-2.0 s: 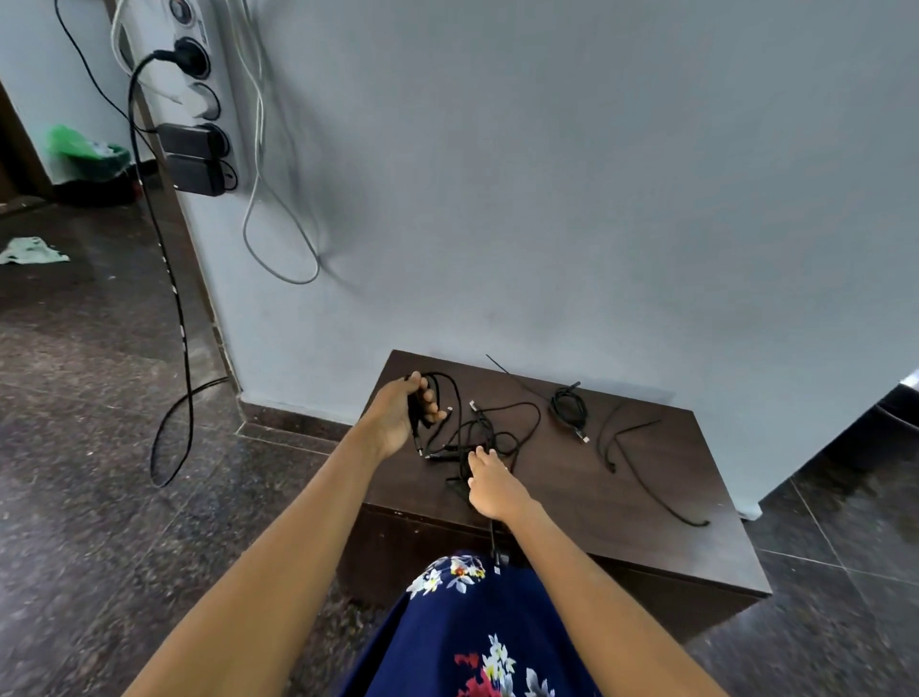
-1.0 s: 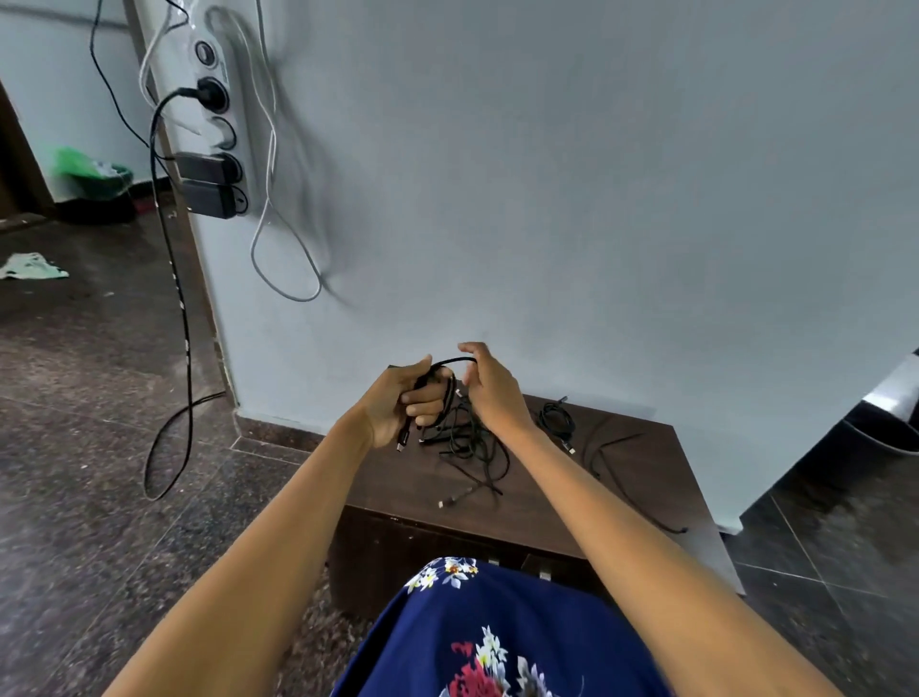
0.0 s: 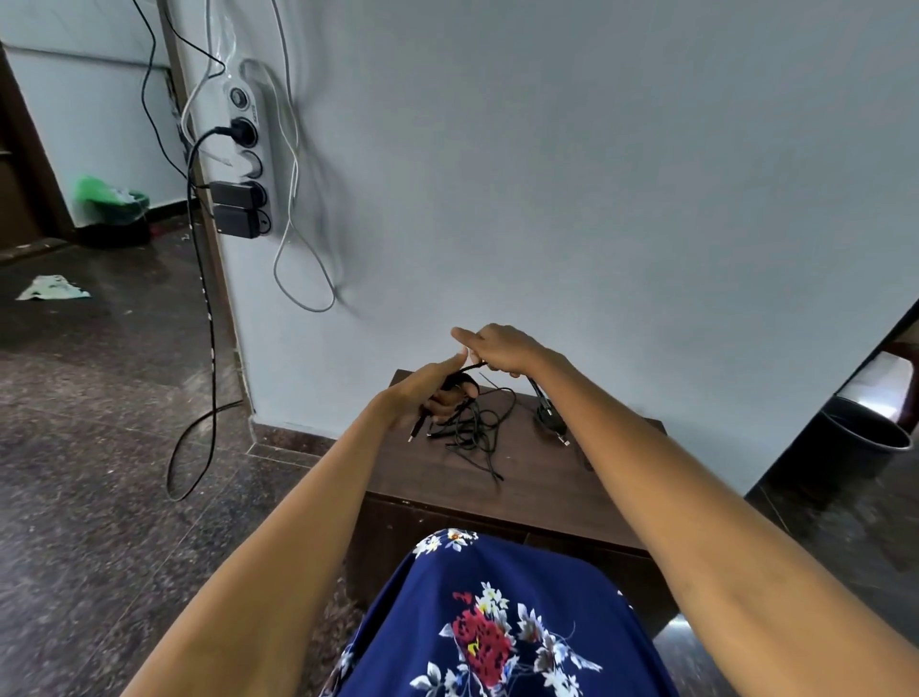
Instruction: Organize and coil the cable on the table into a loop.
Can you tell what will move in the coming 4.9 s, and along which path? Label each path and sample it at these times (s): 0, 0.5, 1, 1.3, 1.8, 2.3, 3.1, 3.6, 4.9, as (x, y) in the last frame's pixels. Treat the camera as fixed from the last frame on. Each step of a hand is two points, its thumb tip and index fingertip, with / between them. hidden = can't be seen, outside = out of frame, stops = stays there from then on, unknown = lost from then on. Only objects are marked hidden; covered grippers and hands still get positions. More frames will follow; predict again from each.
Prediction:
black USB cable: (451, 384) (462, 376) (490, 393) (528, 409) (517, 414) (488, 390) (420, 381) (358, 380) (403, 425)
black zip tie: (625, 482) (625, 482) (625, 482) (625, 482) (609, 463) (559, 410) (417, 352) (348, 360) (420, 404)
left hand: (467, 355)/(472, 397) (456, 340)/(459, 366) (487, 366)/(501, 382) (520, 384)/(529, 400) (510, 391)/(519, 406) (477, 370)/(490, 381) (415, 366)/(423, 380) (353, 354)/(370, 353) (403, 384)/(396, 368)
right hand: (455, 329)/(478, 369) (475, 331)/(449, 367) (505, 353)/(492, 379) (568, 400)/(551, 416) (622, 468)/(621, 475) (560, 419)/(558, 423) (433, 375)/(420, 382) (378, 377)/(386, 377) (421, 399)/(429, 406)

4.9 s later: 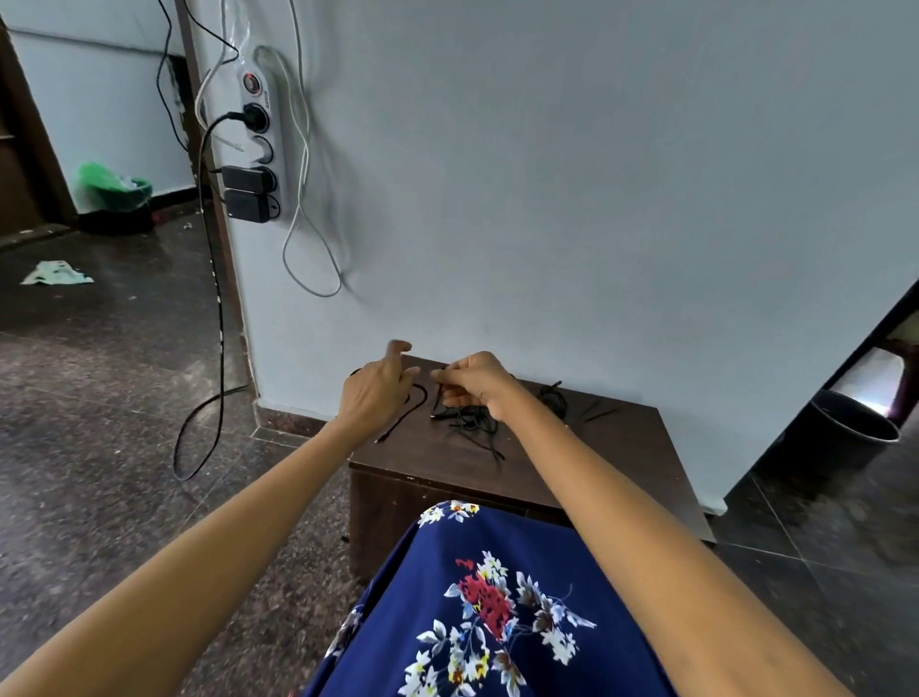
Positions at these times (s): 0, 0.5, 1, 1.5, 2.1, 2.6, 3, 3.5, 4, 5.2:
black USB cable: (411, 400) (393, 422) (387, 423) (385, 420) (382, 420) (381, 422) (382, 422) (405, 427) (389, 426) (378, 422)
black zip tie: (429, 377) (407, 378) (403, 389) (395, 383) (392, 386) (389, 388) (390, 390) (416, 390) (419, 390) (400, 344)
left hand: (412, 361)/(405, 346) (415, 378)/(413, 390) (403, 385)/(405, 393) (400, 385)/(401, 392) (400, 385)/(399, 391) (404, 385)/(399, 396) (407, 389)/(398, 398) (419, 387)/(413, 400) (412, 390)/(414, 398) (392, 389)/(392, 395)
right hand: (429, 375)/(437, 382) (413, 377)/(426, 401) (427, 391)/(431, 381) (413, 395)/(415, 389) (410, 391)/(415, 388) (410, 393)/(415, 389) (412, 394)/(411, 392) (434, 387)/(433, 391) (443, 360)/(440, 370) (401, 369)/(402, 378)

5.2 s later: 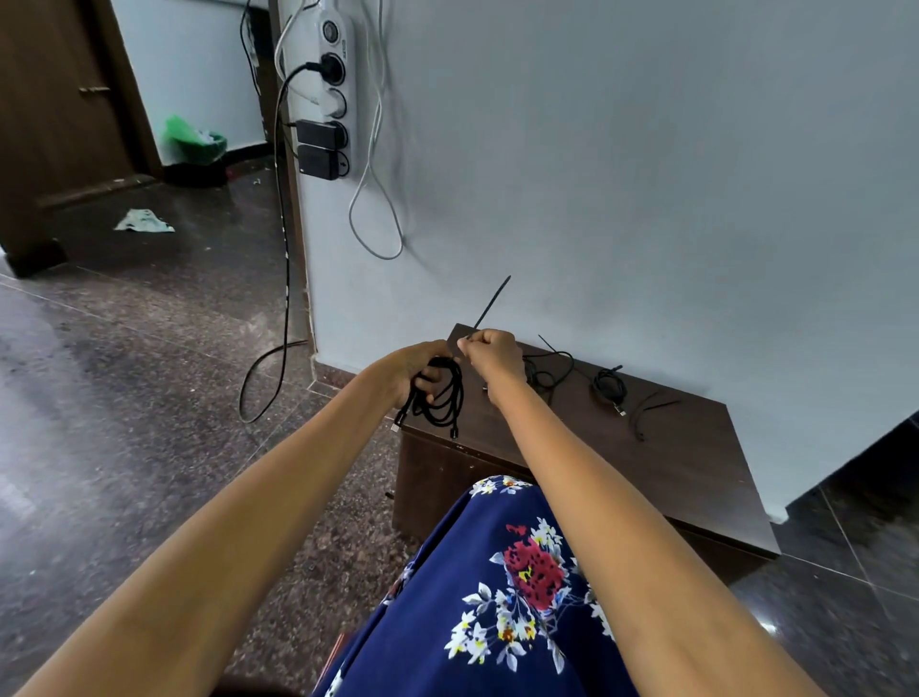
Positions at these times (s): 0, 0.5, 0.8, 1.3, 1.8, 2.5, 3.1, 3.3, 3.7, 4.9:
black USB cable: (438, 391) (493, 386) (602, 402) (655, 449) stops
black USB cable: (523, 383) (523, 383) (523, 383) (523, 383) (528, 376) (531, 330) (526, 327) (541, 326) (556, 342) (541, 268)
black zip tie: (484, 315) (497, 291) (575, 332) (632, 433) hidden hidden hidden hidden hidden hidden
left hand: (452, 358)/(453, 365) (486, 348)/(493, 353) (574, 373)/(592, 389) (622, 419)/(621, 441) (544, 407)/(532, 389) (513, 294)/(505, 312) (505, 293)/(496, 307) (512, 303)/(519, 294) (518, 291)/(522, 297) (502, 284)/(510, 308)
right hand: (461, 339)/(462, 349) (486, 352)/(470, 366) (595, 404)/(589, 404) (656, 441)/(652, 454) (558, 403)/(559, 403) (549, 393)/(542, 393) (558, 322)/(552, 331) (535, 283)/(527, 306) (538, 252)/(525, 288) (540, 283)/(534, 307)

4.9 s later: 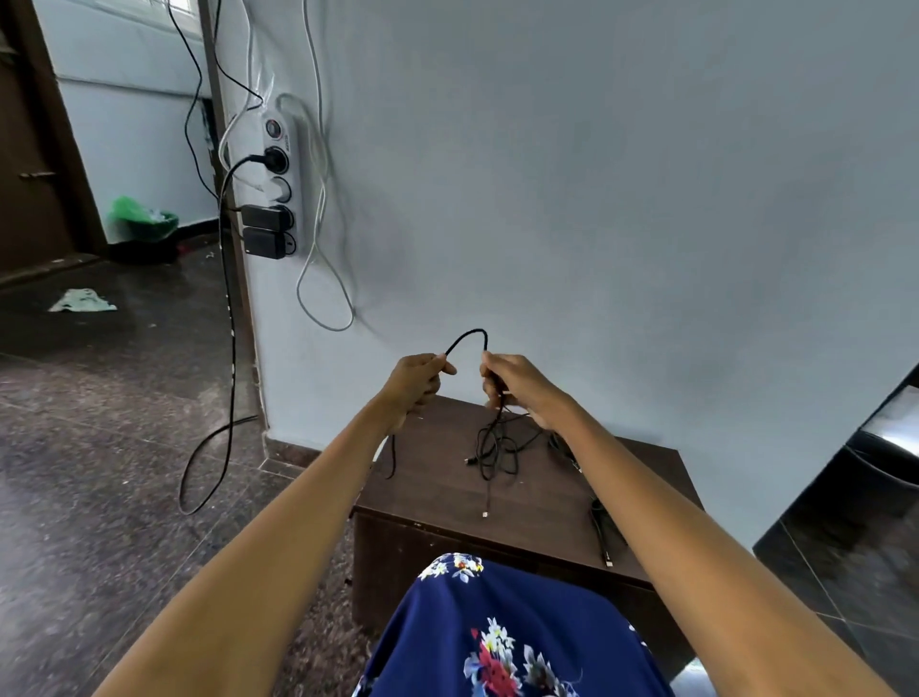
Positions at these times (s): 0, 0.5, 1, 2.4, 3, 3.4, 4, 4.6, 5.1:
black USB cable: (480, 339) (495, 363) (467, 398) (470, 417) (464, 390) (472, 401) (473, 393) (492, 411) (473, 417)
left hand: (445, 355)/(455, 378) (477, 352)/(478, 390) (468, 370)/(461, 392) (454, 385)/(455, 405) (469, 344)/(476, 362) (477, 367)/(487, 394) (477, 354)/(490, 361) (498, 379)/(509, 400) (484, 378)/(493, 387)
right hand: (481, 353)/(477, 377) (512, 331)/(508, 337) (487, 380)/(481, 392) (451, 388)/(470, 408) (470, 405)/(471, 425) (485, 385)/(497, 397) (487, 414)/(492, 430) (517, 362)/(519, 383) (480, 419)/(491, 441)

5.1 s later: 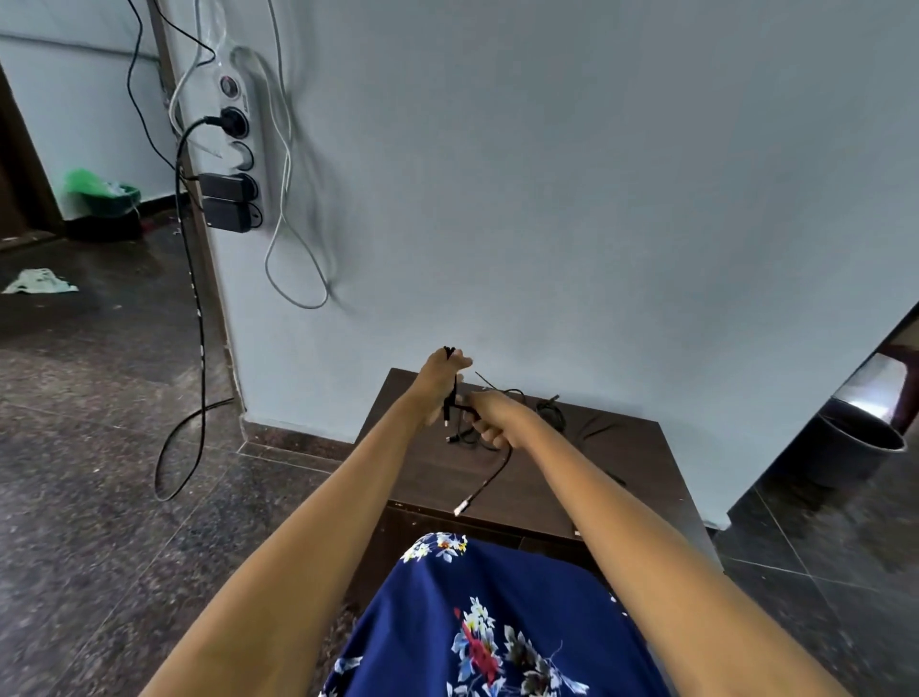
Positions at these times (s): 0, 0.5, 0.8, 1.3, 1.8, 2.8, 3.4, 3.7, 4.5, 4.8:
black USB cable: (452, 395) (485, 391) (471, 383) (520, 405) (497, 423) (529, 411) (517, 414) (497, 405) (421, 377) (426, 373)
black zip tie: (593, 433) (593, 433) (593, 433) (593, 433) (593, 433) (584, 439) (589, 439) (584, 407) (438, 385) (417, 355)
left hand: (462, 355)/(472, 364) (481, 353)/(482, 378) (458, 357)/(469, 376) (509, 383)/(519, 398) (492, 402)/(501, 414) (525, 391)/(535, 402) (514, 395)/(523, 408) (489, 385)/(499, 396) (406, 362)/(425, 378) (418, 364)/(420, 378)
right hand: (459, 397)/(470, 420) (495, 343)/(492, 370) (489, 362)/(464, 391) (547, 391)/(531, 414) (567, 451)/(568, 460) (583, 429)/(598, 436) (594, 440)/(599, 447) (585, 407)/(581, 413) (447, 382)/(444, 399) (439, 383)/(424, 389)

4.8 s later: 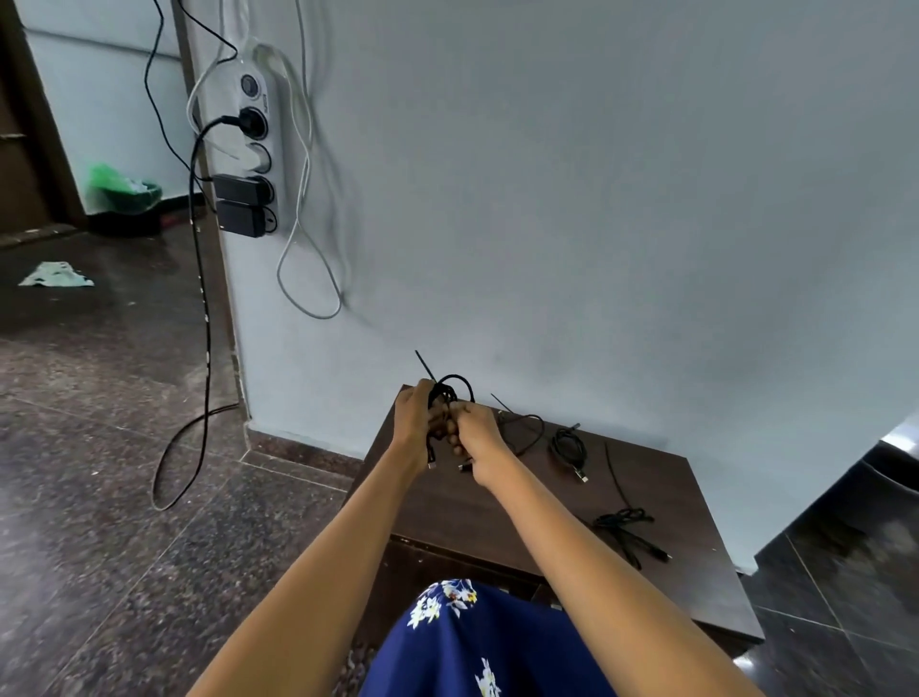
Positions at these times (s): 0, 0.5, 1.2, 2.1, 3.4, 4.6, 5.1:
black USB cable: (442, 401) (410, 413) (415, 441) (385, 458) (390, 454) (393, 450) (400, 460)
black zip tie: (434, 379) (392, 384) (408, 399) (411, 433) (408, 423) (413, 421) (420, 419)
left hand: (433, 390)/(436, 406) (399, 388)/(410, 382) (394, 399)/(390, 382) (397, 414)/(400, 427) (407, 415)/(403, 425) (413, 408)/(413, 413) (410, 411)/(408, 431)
right hand: (455, 412)/(440, 418) (450, 367)/(443, 388) (414, 406)/(424, 409) (422, 414)/(422, 413) (411, 422)/(416, 414) (415, 423)/(411, 412) (427, 416)/(428, 422)

